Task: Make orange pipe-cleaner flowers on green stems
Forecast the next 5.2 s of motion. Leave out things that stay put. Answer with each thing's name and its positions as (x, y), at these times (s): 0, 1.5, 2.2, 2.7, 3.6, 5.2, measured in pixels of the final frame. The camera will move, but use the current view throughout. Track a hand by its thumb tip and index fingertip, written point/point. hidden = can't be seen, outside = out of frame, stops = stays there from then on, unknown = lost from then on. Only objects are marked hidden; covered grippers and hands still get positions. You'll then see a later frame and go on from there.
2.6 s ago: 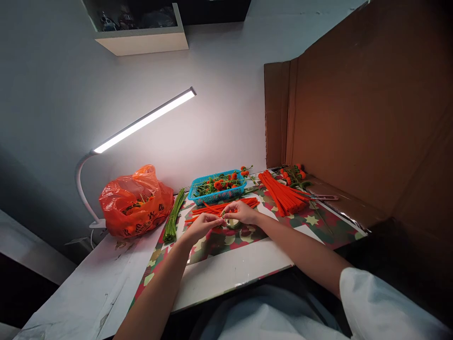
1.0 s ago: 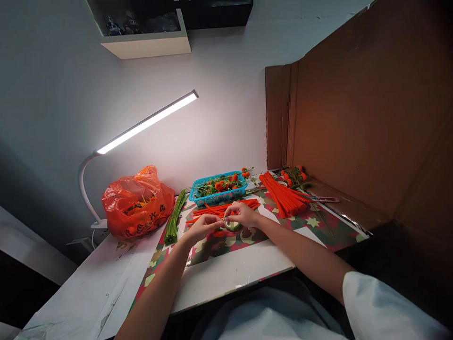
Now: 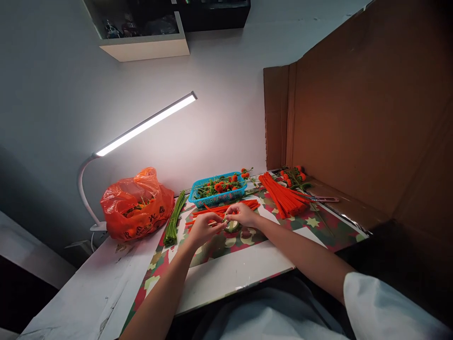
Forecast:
orange pipe-cleaner flower on green stem: (222, 224) (220, 224) (218, 234) (219, 233) (219, 234) (206, 208)
left hand: (227, 223)/(224, 225) (225, 222)/(222, 227) (227, 226)/(225, 231) (226, 224)/(226, 232) (228, 223)/(225, 234) (203, 204)/(203, 208)
right hand: (223, 218)/(225, 219) (223, 218)/(225, 220) (225, 223)/(227, 225) (224, 222)/(227, 224) (224, 224)/(225, 224) (226, 227)/(229, 234)

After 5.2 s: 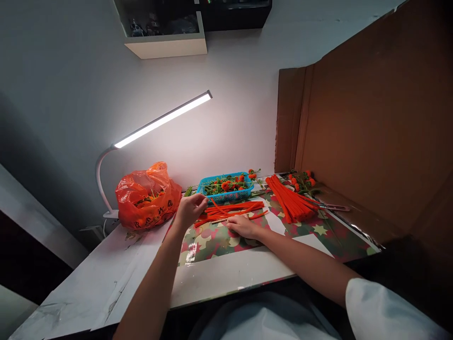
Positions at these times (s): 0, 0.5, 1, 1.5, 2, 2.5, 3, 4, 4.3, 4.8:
orange pipe-cleaner flower on green stem: (211, 205) (216, 216) (219, 220) (225, 223) (227, 225) (228, 227) (222, 222) (219, 218) (223, 217) (225, 216)
left hand: (208, 201)/(208, 205) (214, 205)/(216, 207) (216, 205)/(219, 209) (222, 210)/(228, 210) (223, 212)/(226, 210) (224, 212)/(224, 215) (218, 208)/(216, 211) (217, 209)/(219, 211) (220, 213)/(222, 213) (220, 213)/(222, 214)
right hand: (229, 226)/(231, 233) (224, 223)/(220, 215) (225, 217)/(220, 217) (224, 217)/(222, 220) (223, 218)/(224, 222) (223, 220)/(225, 224) (223, 217)/(221, 222) (219, 226)/(217, 209) (224, 222)/(221, 214) (223, 221)/(223, 212)

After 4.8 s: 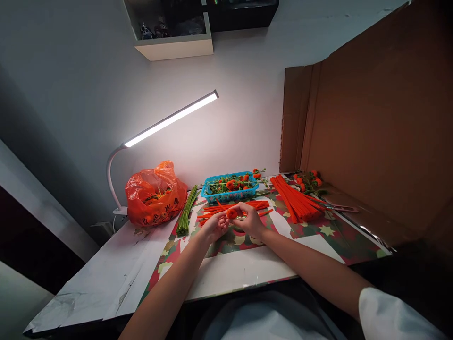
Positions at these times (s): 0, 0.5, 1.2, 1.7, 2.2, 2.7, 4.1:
orange pipe-cleaner flower on green stem: (231, 214) (220, 208) (234, 213) (233, 211) (220, 209) hidden hidden
left hand: (226, 212)/(228, 213) (217, 206)/(217, 208) (225, 208)/(223, 211) (227, 214)/(226, 214) (216, 203)/(215, 207) (159, 187)/(158, 184) (222, 211)/(224, 213)
right hand: (230, 220)/(229, 211) (229, 220)/(235, 195) (229, 219)/(235, 219) (231, 218)/(232, 203) (235, 215)/(233, 204) (237, 214)/(232, 207) (244, 210)/(242, 212)

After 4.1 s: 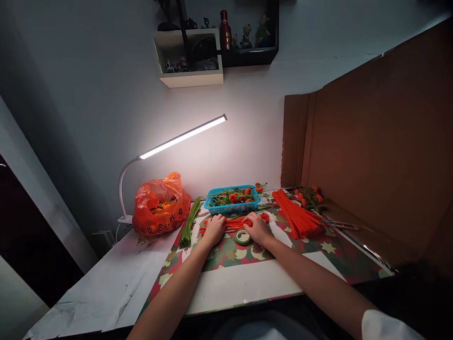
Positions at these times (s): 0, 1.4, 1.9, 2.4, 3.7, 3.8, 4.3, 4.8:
pair of orange pipe cleaners: (237, 223) (242, 217) (242, 244) (249, 238) (227, 203) (231, 213) (236, 222) (236, 223)
left hand: (224, 224)/(226, 226) (237, 229)/(235, 238) (232, 249)/(238, 253) (237, 222)/(241, 225) (211, 205)/(211, 204) (220, 209)/(221, 207) (232, 223)/(235, 221) (236, 221)/(235, 223)
right hand: (247, 224)/(244, 225) (244, 213)/(245, 212) (245, 212)/(245, 216) (243, 214)/(243, 222) (254, 203)/(253, 205) (242, 216)/(243, 220) (240, 221)/(238, 224) (239, 220)/(240, 227)

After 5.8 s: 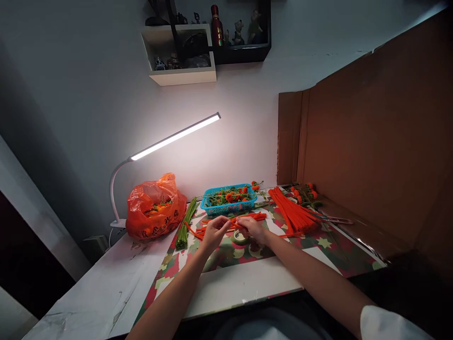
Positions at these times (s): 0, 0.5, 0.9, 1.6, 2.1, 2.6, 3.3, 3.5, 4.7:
left hand: (233, 222)/(231, 226) (234, 225)/(233, 230) (235, 226)/(233, 232) (235, 226)/(232, 232) (234, 227)/(234, 228) (234, 227)/(232, 233) (231, 230)/(229, 236) (230, 228)/(231, 232) (234, 229)/(236, 229)
right hand: (236, 218)/(239, 228) (235, 223)/(241, 232) (236, 224)/(240, 233) (235, 223)/(239, 231) (234, 223)/(240, 231) (235, 225)/(243, 230) (232, 231)/(240, 236) (234, 230)/(236, 232) (238, 225)/(241, 232)

